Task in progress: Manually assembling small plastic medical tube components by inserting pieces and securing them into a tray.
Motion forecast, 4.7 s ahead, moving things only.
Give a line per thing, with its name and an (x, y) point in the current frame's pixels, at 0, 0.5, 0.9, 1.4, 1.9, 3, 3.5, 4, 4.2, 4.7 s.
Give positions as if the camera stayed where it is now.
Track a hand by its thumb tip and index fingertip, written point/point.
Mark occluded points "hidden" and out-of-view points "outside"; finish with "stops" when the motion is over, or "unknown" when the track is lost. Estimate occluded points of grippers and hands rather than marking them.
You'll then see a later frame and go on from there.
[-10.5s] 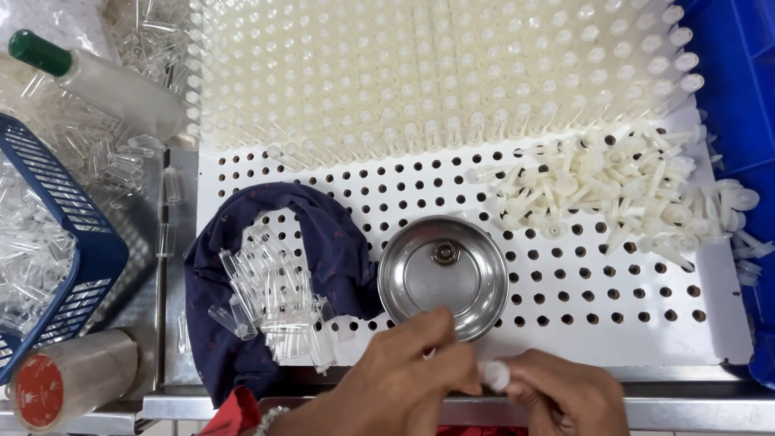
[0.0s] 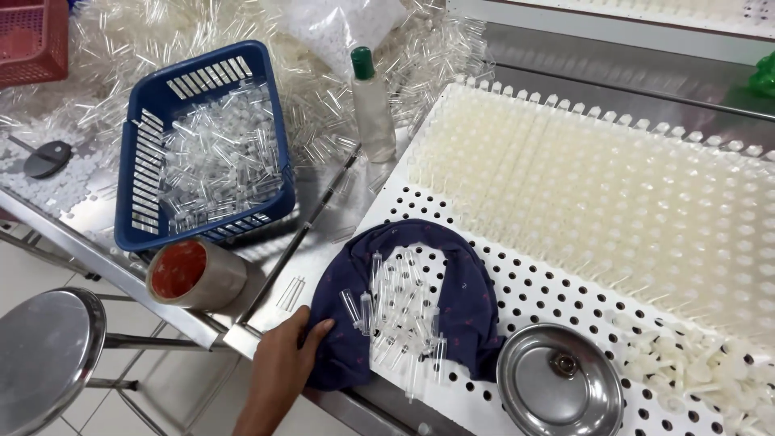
white plastic spike cap: hidden hidden hidden hidden outside outside (516, 266) hidden hidden hidden
clear plastic tube: hidden hidden hidden hidden (619, 406) outside (508, 255) hidden hidden hidden
left hand: (332, 324)/(300, 340) (321, 326)/(316, 311) (334, 329)/(362, 308) (565, 297)/(585, 289) (583, 397)/(647, 403) outside (514, 278)/(517, 268) (460, 232)/(468, 237) (444, 264)/(456, 272) (460, 266)/(484, 271)

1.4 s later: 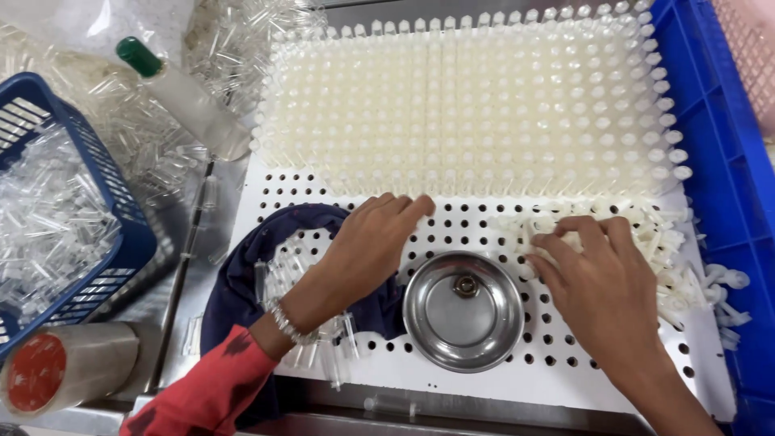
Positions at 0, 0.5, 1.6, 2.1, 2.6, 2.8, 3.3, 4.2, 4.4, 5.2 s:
white plastic spike cap: hidden (582, 357) (493, 388) (346, 216) hidden hidden hidden hidden hidden hidden
white plastic spike cap: hidden hidden hidden hidden hidden hidden hidden (563, 361) (541, 355) (504, 396)
clear plastic tube: hidden (480, 307) (487, 371) (333, 209) hidden hidden hidden hidden hidden hidden
clear plastic tube: hidden hidden hidden hidden hidden hidden hidden (475, 287) (472, 278) (485, 377)
left hand: (409, 224)/(424, 208) (450, 314)/(501, 293) (457, 365)/(472, 372) (349, 228)/(347, 218) (294, 203)/(307, 203) (293, 241)/(311, 244) (311, 236)/(339, 230) (456, 301)/(495, 282) (452, 297)/(493, 272) (465, 371)/(475, 375)
right hand: (531, 258)/(540, 242) (585, 358)/(605, 355) (496, 391)/(502, 413) (611, 347)/(611, 319) (681, 324)/(698, 311) (666, 331)/(676, 325) (633, 311)/(648, 291) (572, 366)/(582, 355) (551, 362)/(547, 344) (510, 400)/(511, 408)

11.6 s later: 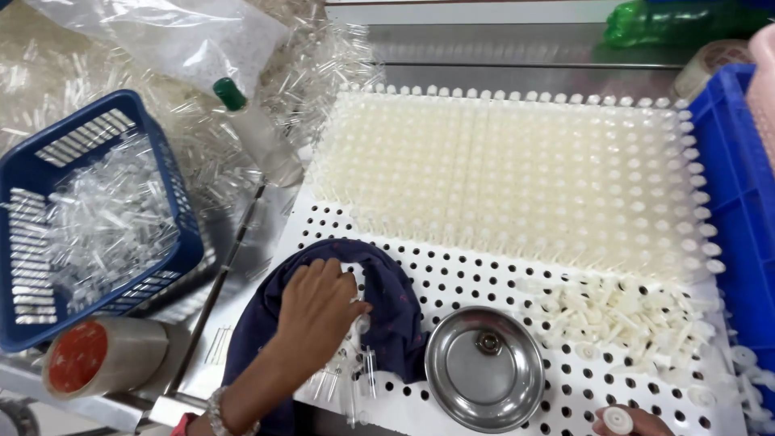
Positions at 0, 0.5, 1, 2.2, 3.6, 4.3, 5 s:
white plastic spike cap: (618, 420) outside (579, 426) outside hidden hidden hidden
clear plastic tube: (362, 321) (431, 339) (515, 361) (482, 412) hidden hidden hidden
clear plastic tube: hidden hidden (408, 310) (408, 310) hidden (445, 258) (518, 354)
left hand: (368, 305)/(344, 296) (438, 273)/(462, 266) (489, 360)/(547, 363) (468, 404)/(479, 392) (393, 336)/(394, 300) (427, 284)/(447, 263) (505, 355)/(531, 351)
right hand: (612, 430)/(607, 421) outside/(571, 429) (583, 435)/(559, 423) outside (612, 410)/(609, 399) (592, 413)/(601, 405) outside

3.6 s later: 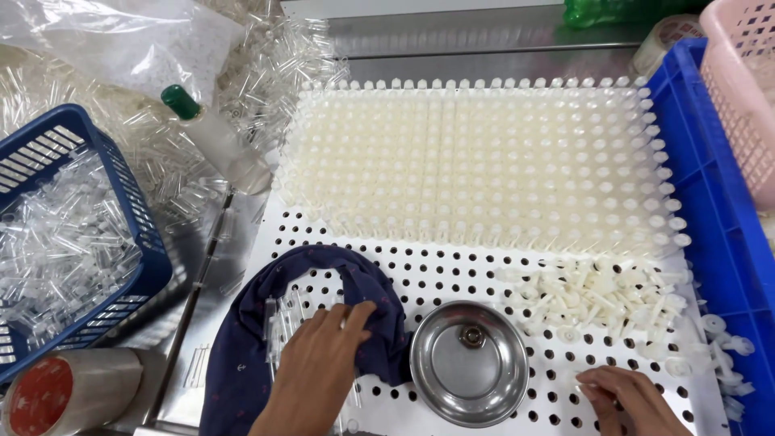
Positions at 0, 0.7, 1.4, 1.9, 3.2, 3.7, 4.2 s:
clear plastic tube: hidden (409, 258) (492, 348) (452, 369) hidden hidden hidden
left hand: (368, 342)/(365, 305) (395, 286)/(413, 262) (481, 348)/(506, 343) (474, 385)/(490, 380) (276, 219)/(274, 224) (269, 215)/(265, 225) (263, 202)/(263, 211)
right hand: (590, 383)/(586, 372) (571, 390)/(578, 381) outside (521, 433)/(521, 414) (569, 384)/(570, 394) unknown

